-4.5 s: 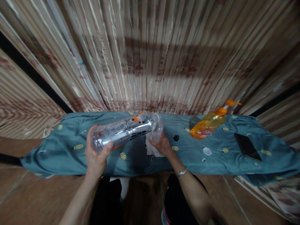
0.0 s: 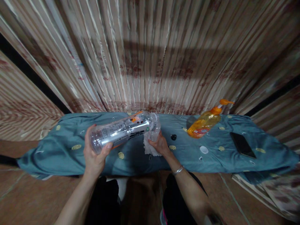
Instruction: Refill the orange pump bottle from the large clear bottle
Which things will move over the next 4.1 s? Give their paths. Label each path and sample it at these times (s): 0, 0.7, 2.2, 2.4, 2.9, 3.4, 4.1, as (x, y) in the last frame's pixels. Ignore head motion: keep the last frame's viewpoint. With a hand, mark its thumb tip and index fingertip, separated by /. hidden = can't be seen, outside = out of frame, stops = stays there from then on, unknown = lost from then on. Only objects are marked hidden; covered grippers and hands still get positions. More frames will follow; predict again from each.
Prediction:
left hand: (111, 140)/(95, 125) (111, 141)/(95, 124) (112, 141)/(95, 126) (112, 141)/(95, 126) (113, 141)/(97, 126) (112, 144)/(94, 127) (111, 146)/(94, 131)

